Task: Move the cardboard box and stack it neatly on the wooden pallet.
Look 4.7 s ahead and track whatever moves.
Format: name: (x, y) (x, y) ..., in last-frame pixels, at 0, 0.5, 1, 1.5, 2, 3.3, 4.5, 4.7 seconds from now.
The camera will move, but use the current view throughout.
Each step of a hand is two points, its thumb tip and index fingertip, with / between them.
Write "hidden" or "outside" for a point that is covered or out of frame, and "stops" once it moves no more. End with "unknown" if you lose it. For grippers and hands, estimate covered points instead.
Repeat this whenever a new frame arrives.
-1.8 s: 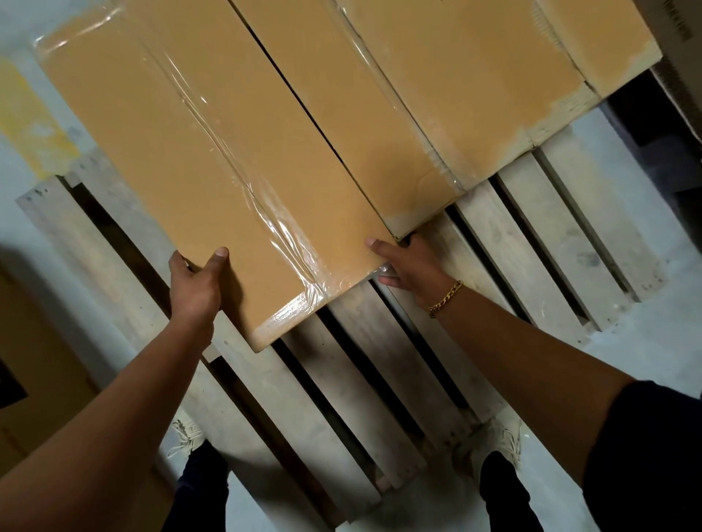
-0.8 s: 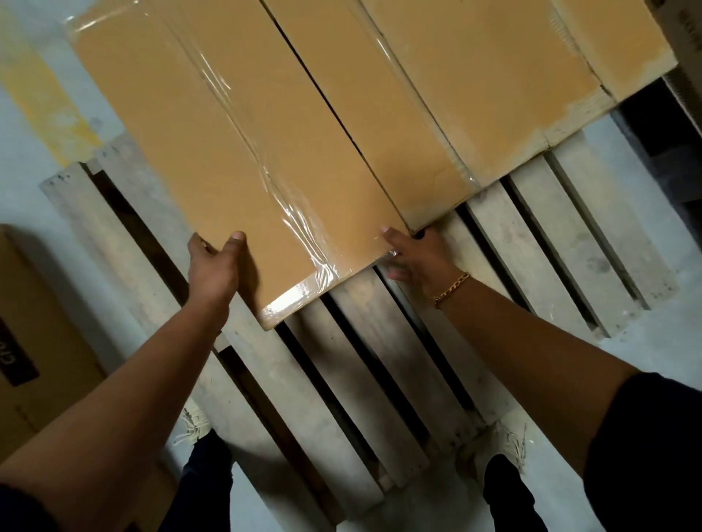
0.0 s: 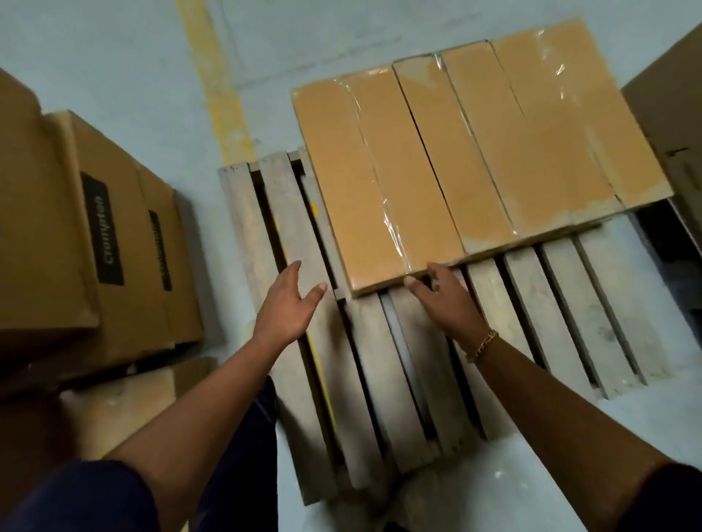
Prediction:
taped brown cardboard box: (126, 408) (126, 408) (126, 408) (126, 408) (126, 408) (188, 438) (209, 459) (226, 450)
left hand: (323, 278)/(297, 257) (292, 462)/(246, 412) outside outside outside outside outside outside
right hand: (406, 276)/(427, 262) (437, 386)/(448, 340) (334, 519)/(356, 445) outside outside outside/(228, 526) outside outside

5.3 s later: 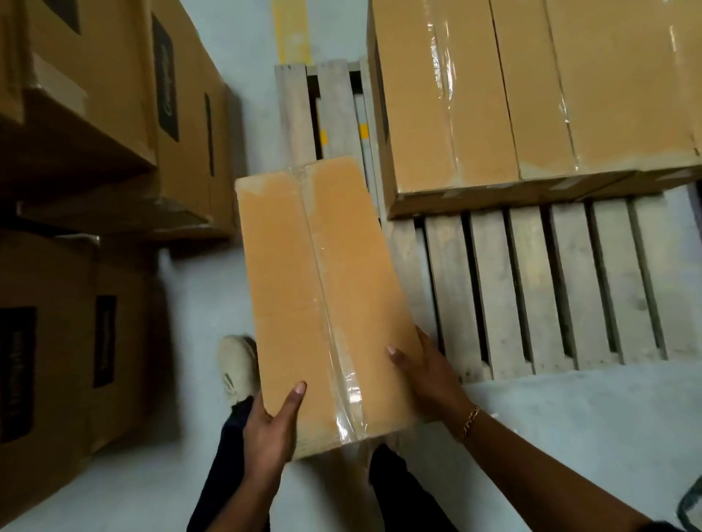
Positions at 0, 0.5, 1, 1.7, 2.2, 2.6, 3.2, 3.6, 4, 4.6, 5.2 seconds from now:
taped brown cardboard box: (327, 302) (316, 167) (317, 159) (318, 161) (326, 125) (323, 104) (319, 87) (313, 93) (316, 96) (318, 93) (317, 88)
left hand: (301, 382)/(279, 378) (284, 245)/(273, 242) (288, 234)/(272, 233) (291, 249)/(278, 246) (296, 217)/(284, 215) (291, 192)/(281, 190) (296, 175)/(278, 170) (293, 178)/(278, 176) (296, 178)/(270, 165) (296, 177)/(275, 167) (294, 181)/(279, 176)
right hand: (390, 346)/(401, 324) (359, 217)/(376, 215) (361, 237)/(378, 226) (356, 278)/(393, 222) (369, 242)/(398, 179) (363, 210)/(394, 149) (354, 181)/(374, 136) (349, 185)/(369, 150) (356, 190)/(385, 133) (360, 192)/(388, 136) (363, 195)/(386, 138)

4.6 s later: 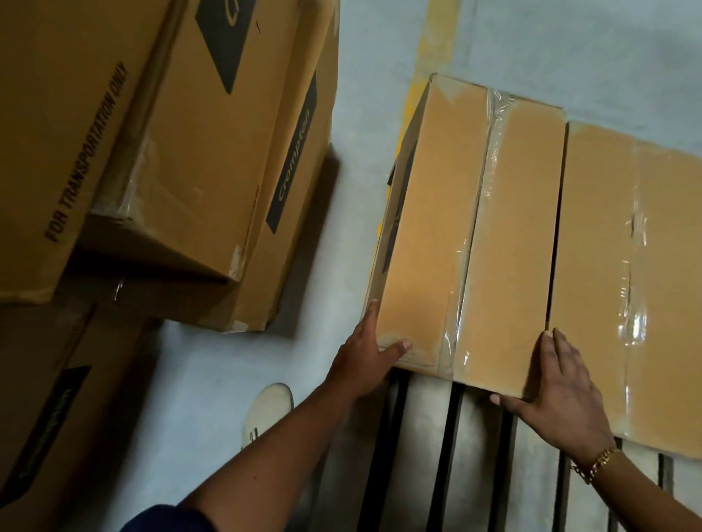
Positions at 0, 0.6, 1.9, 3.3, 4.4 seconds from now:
taped brown cardboard box: (472, 236) (473, 228) (470, 254) (469, 248) (471, 247)
left hand: (410, 340)/(378, 300) (404, 341)/(377, 312) (396, 351)/(371, 320) (361, 327)/(360, 330) (385, 389)/(377, 367)
right hand: (490, 395)/(551, 332) (492, 399)/(547, 335) (478, 406)/(537, 348) (504, 398)/(554, 358) (511, 441)/(536, 398)

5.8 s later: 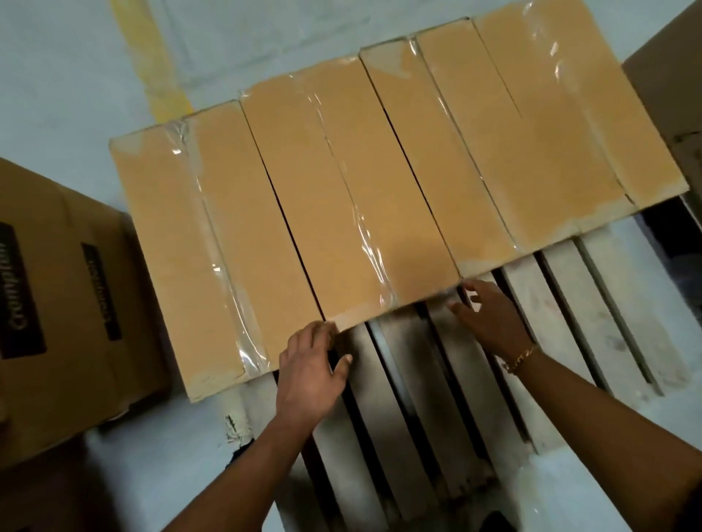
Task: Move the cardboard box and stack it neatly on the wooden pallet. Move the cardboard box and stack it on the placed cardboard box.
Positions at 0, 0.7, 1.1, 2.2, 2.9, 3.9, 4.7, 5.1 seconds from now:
left hand: (348, 355)/(330, 321) (343, 333)/(310, 286) (343, 329)/(311, 286) (359, 349)/(342, 325) (312, 266)/(284, 241) outside unknown
right hand: (449, 305)/(458, 287) (445, 307)/(443, 260) (450, 290)/(445, 258) (440, 284)/(436, 304) (401, 243)/(405, 220) (301, 304)/(384, 246) unknown

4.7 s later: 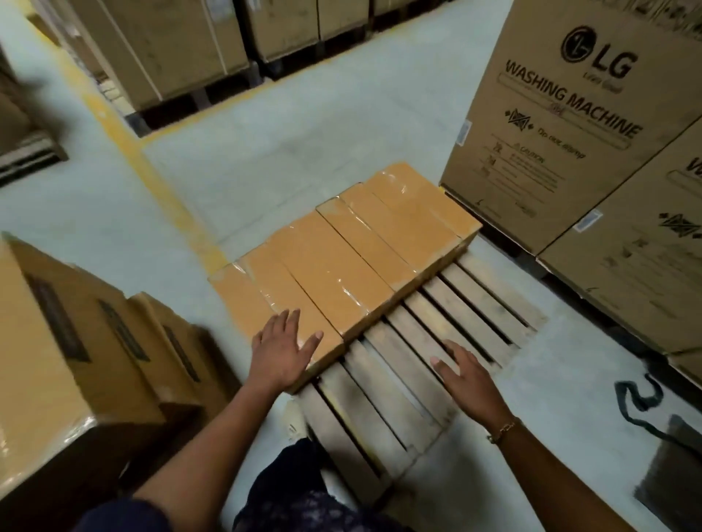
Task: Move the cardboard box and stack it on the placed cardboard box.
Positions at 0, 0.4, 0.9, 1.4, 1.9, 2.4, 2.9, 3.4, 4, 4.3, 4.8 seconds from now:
left hand: (319, 331)/(296, 309) (295, 307)/(275, 285) (244, 235)/(236, 225) (251, 237)/(247, 223) (282, 221)/(283, 207) (278, 182)/(290, 178) (260, 182)/(268, 179) (254, 167)/(267, 168) (244, 146)/(268, 148) (229, 156)/(257, 160) (237, 151)/(264, 159)
right hand: (433, 358)/(443, 340) (402, 332)/(413, 314) (315, 267)/(336, 260) (331, 284)/(353, 277) (351, 282)/(376, 277) (327, 247)/(356, 253) (313, 255)/(336, 261) (302, 247)/(323, 256) (224, 209)/(241, 230) (183, 205)/(195, 228) (176, 184)/(179, 207)

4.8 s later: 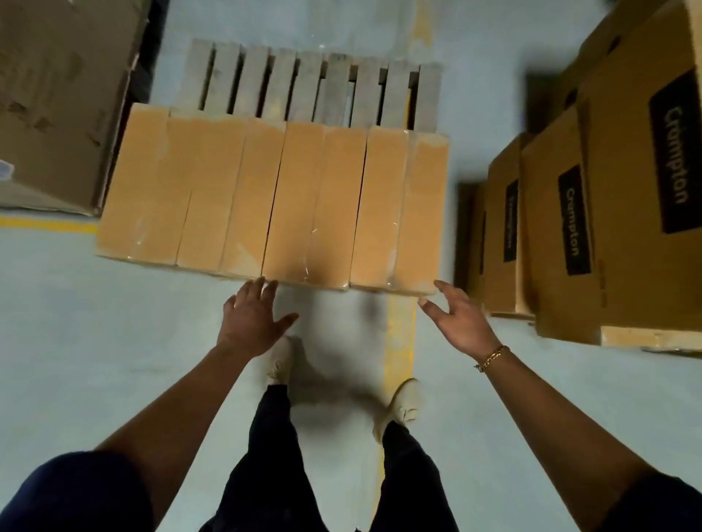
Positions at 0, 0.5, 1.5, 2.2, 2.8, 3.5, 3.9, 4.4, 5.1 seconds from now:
taped brown cardboard box: (316, 205) (316, 205) (316, 214) (315, 216) (311, 223) stops
taped brown cardboard box: (399, 211) (399, 211) (399, 211) (399, 211) (399, 211) (400, 219) (399, 221) (396, 219) (390, 222)
left hand: (296, 311)/(272, 277) (278, 294)/(271, 261) (286, 280)/(278, 252) (287, 277)/(279, 249) (343, 295)/(342, 257) (357, 288)/(353, 255) stops
right hand: (422, 299)/(434, 281) (356, 296)/(380, 271) (338, 289)/(357, 264) (338, 286)/(356, 266) (397, 299)/(428, 271) (401, 293)/(435, 270) (408, 292)/(433, 274) (422, 285)/(435, 278) (436, 284)/(437, 275)

